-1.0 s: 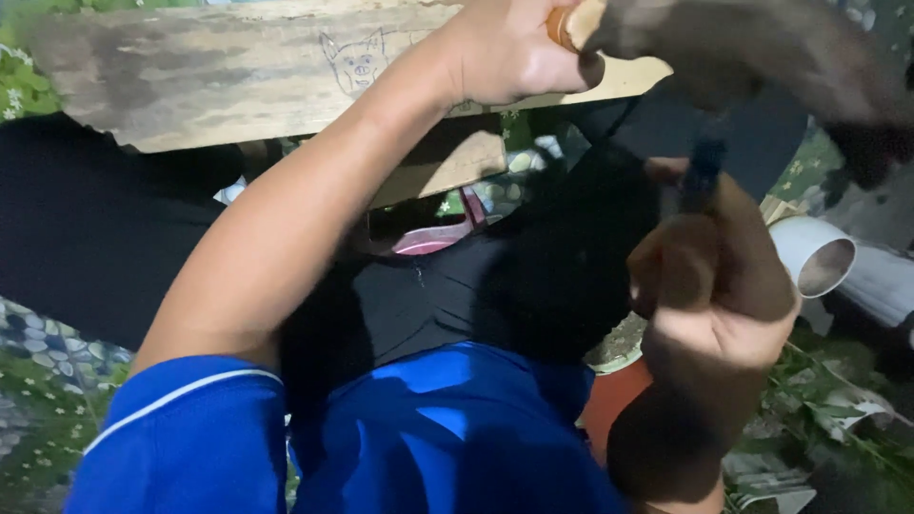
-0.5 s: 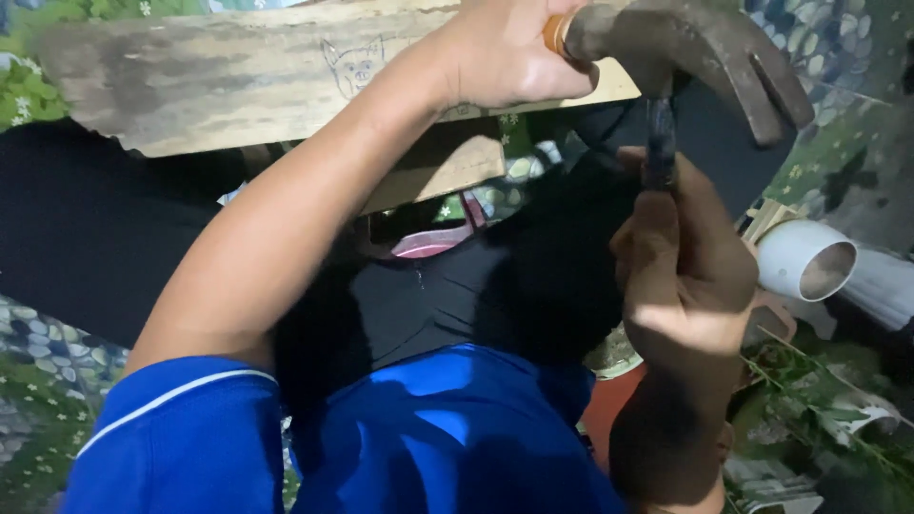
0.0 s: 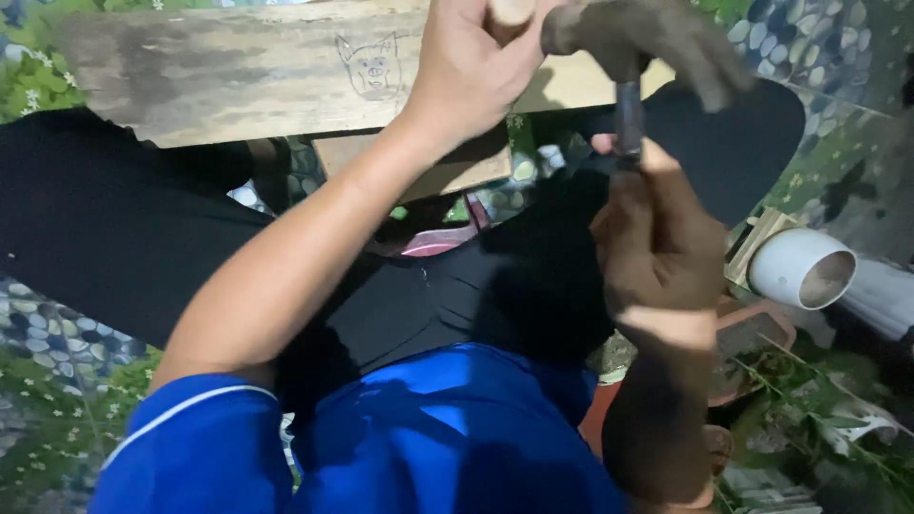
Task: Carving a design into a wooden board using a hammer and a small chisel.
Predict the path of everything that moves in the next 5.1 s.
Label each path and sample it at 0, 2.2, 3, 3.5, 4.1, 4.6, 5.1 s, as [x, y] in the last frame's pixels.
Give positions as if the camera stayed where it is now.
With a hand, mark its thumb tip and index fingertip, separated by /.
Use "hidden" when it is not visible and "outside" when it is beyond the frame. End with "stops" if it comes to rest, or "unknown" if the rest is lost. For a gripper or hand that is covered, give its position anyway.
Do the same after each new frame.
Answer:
metal claw hammer: [628, 121] [696, 100] [589, 99] [553, 190] [498, 208] [448, 246] [439, 273]
small wooden-handled chisel: [503, 20] hidden hidden [301, 121] [277, 256] [231, 295] [234, 266]
right hand: [623, 184]/[606, 136] [680, 180]/[690, 116] [612, 160]/[595, 112] [558, 234]/[546, 203] [492, 242]/[498, 213] [465, 259]/[476, 218] [454, 232]/[466, 184]

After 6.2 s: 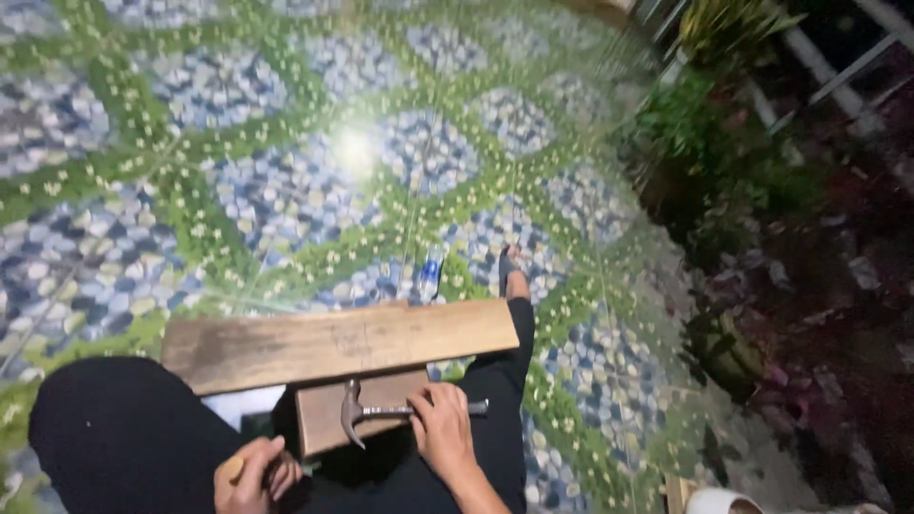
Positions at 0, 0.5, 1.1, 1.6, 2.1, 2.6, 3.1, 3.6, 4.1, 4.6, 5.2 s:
metal claw hammer: [401, 411] [415, 412] [397, 411] [397, 411] [397, 411] [397, 411] [400, 408] [401, 404] [400, 392] [439, 435] [489, 316]
small wooden-handled chisel: [264, 468] hidden hidden [272, 463] [271, 464] [266, 464] [264, 465] [258, 468] [290, 407] [293, 370] [303, 383]
left hand: [273, 442]/[269, 475] [306, 417]/[299, 436] [300, 429]/[302, 432] [282, 443]/[274, 473] [282, 442]/[275, 473] [280, 443]/[271, 474] [271, 437]/[269, 472] [270, 435]/[267, 472] [300, 380]/[302, 414] [298, 343]/[308, 368] [306, 343]/[304, 392]
right hand: [413, 419]/[409, 400] [431, 423]/[434, 395] [413, 378]/[434, 346] [383, 386]/[407, 343] [407, 360]/[438, 330] [414, 393]/[430, 347] [409, 414]/[412, 400] [412, 412]/[415, 398] [409, 411]/[412, 398] [456, 464]/[458, 447] [493, 337]/[494, 335]

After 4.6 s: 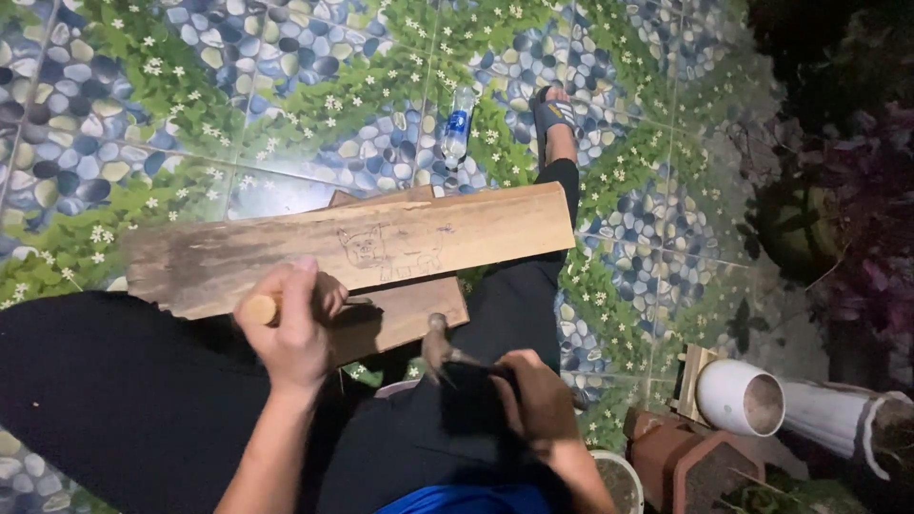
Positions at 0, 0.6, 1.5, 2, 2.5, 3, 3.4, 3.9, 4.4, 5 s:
metal claw hammer: [486, 371] [560, 228] [521, 222] [539, 237] [540, 229] [543, 231] [539, 233] [535, 235] stops
small wooden-handled chisel: [300, 304] [315, 324] [311, 303] [356, 279] [391, 259] [399, 266] [389, 266] [401, 261] [417, 262] [405, 261]
left hand: [302, 267]/[319, 300] [313, 271]/[318, 335] [301, 253]/[310, 314] [303, 234]/[347, 286] [373, 233]/[390, 242] [422, 242]/[426, 262] [413, 238]/[417, 259] [428, 230]/[432, 248] [457, 242]/[432, 279] [440, 236]/[421, 282]
right hand: [497, 381]/[501, 364] [553, 240]/[553, 235] [523, 243]/[523, 237] [536, 261]/[522, 252] stops

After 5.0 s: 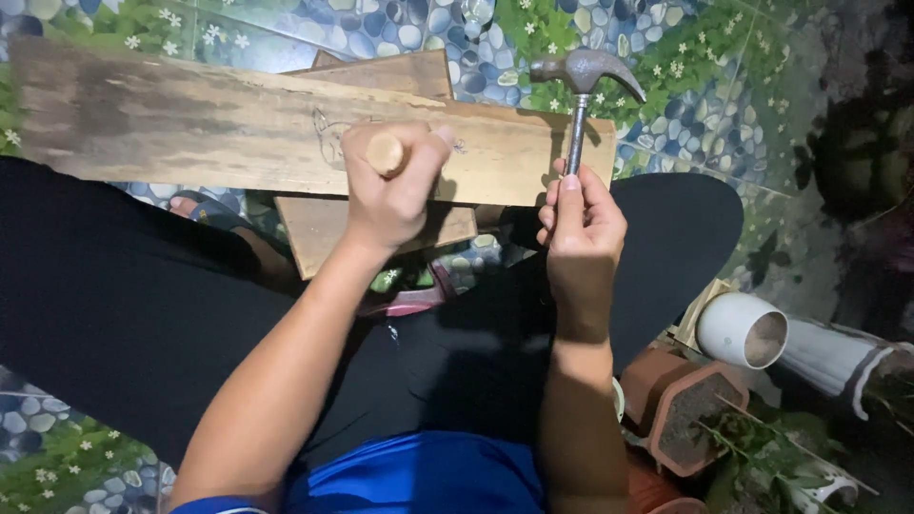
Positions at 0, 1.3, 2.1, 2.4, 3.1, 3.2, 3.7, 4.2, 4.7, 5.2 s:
metal claw hammer: [576, 143] [594, 141] [590, 240] [585, 247] [612, 248] [633, 246] [642, 241] [646, 237] [639, 236] [658, 260]
small wooden-handled chisel: [391, 157] [411, 156] [442, 159] [442, 156] [423, 140] [412, 134] [427, 150] [429, 145] [433, 153] [438, 152]
left hand: [443, 125]/[412, 190] [463, 145]/[418, 186] [502, 166]/[475, 180] [494, 170]/[462, 185] [464, 138]/[438, 174] [455, 134]/[426, 171] [471, 144]/[433, 177] [471, 142]/[436, 176] [475, 146]/[438, 176] [480, 139]/[441, 175]
right hand: [574, 179]/[559, 159] [583, 179]/[572, 153] [599, 272]/[605, 233] [603, 279]/[611, 237] [620, 284]/[627, 245] [633, 284]/[641, 249] [633, 284]/[638, 251] [634, 281]/[636, 252] [629, 283]/[634, 251] [643, 300]/[658, 251]

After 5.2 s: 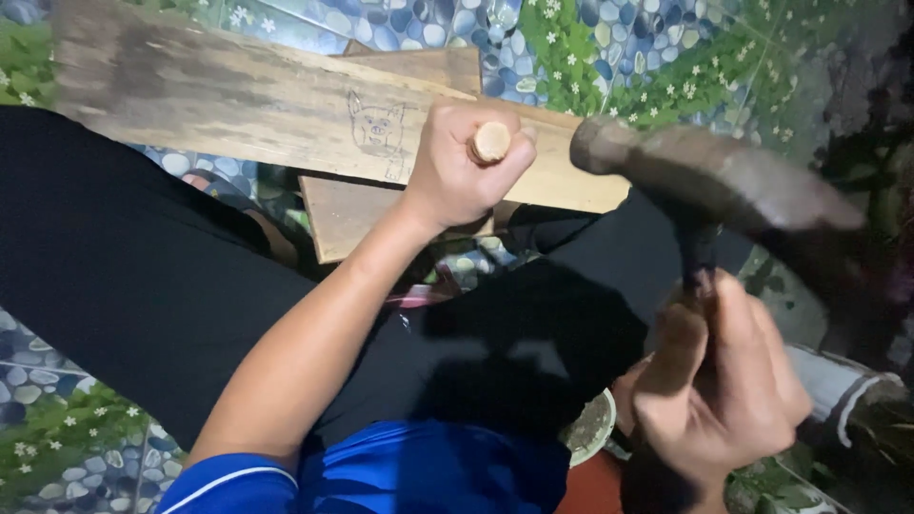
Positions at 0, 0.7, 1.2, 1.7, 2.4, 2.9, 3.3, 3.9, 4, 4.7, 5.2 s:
metal claw hammer: [698, 268] [684, 285] [671, 273] [674, 273] [736, 265] [613, 236] [665, 249] [664, 249] [664, 245] [659, 275] [678, 256]
left hand: [526, 138]/[483, 170] [528, 140]/[489, 170] [523, 131]/[484, 167] [519, 132]/[485, 167] [523, 134]/[489, 169] [526, 158]/[526, 163] [528, 130]/[492, 165] [529, 123]/[492, 163] [530, 123]/[497, 164] [542, 145]/[526, 155] [537, 123]/[503, 164]
right hand: [679, 307]/[699, 260] [677, 318]/[689, 279] [657, 316]/[666, 284] [660, 315]/[665, 285] [704, 292]/[718, 260] [641, 268]/[646, 234] [659, 285]/[666, 256] [653, 283]/[660, 255] [653, 279]/[661, 250] [657, 290]/[667, 255] [673, 290]/[674, 265]

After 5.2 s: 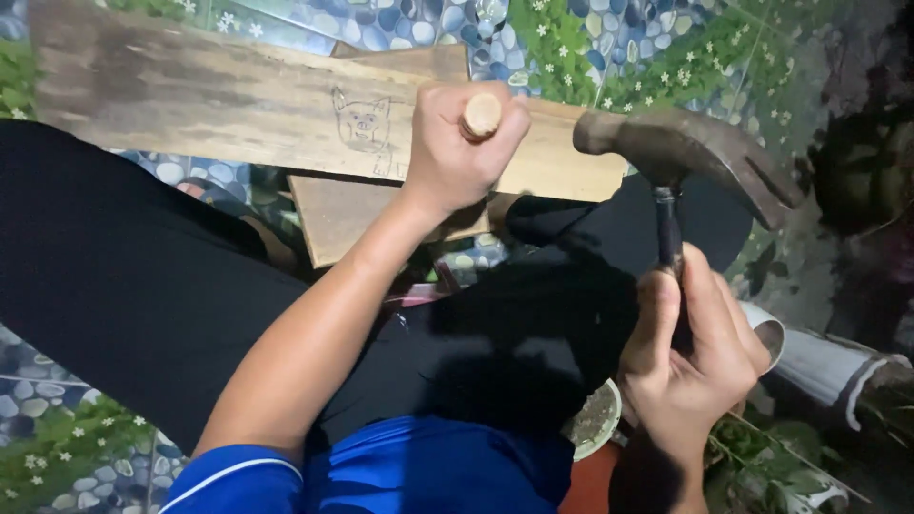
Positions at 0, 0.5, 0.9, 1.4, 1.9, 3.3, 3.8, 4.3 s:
metal claw hammer: [668, 236] [670, 236] [619, 220] [633, 228] [654, 233] [665, 231] stops
small wooden-handled chisel: [477, 123] [479, 120] [479, 122] [480, 125] [461, 114] [471, 108] [464, 109] [453, 100]
left hand: [518, 106]/[486, 150] [520, 99]/[485, 147] [529, 121]/[501, 149] [512, 123]/[492, 147] [504, 86]/[472, 141] [525, 73]/[496, 131] [508, 68]/[487, 124] [497, 55]/[476, 118]
right hand: [664, 272]/[665, 245] [659, 266]/[665, 239] [649, 247]/[649, 212] [647, 261]/[654, 219] [650, 271]/[651, 242] [654, 261]/[658, 238] [650, 267]/[656, 242] [654, 267]/[653, 245]

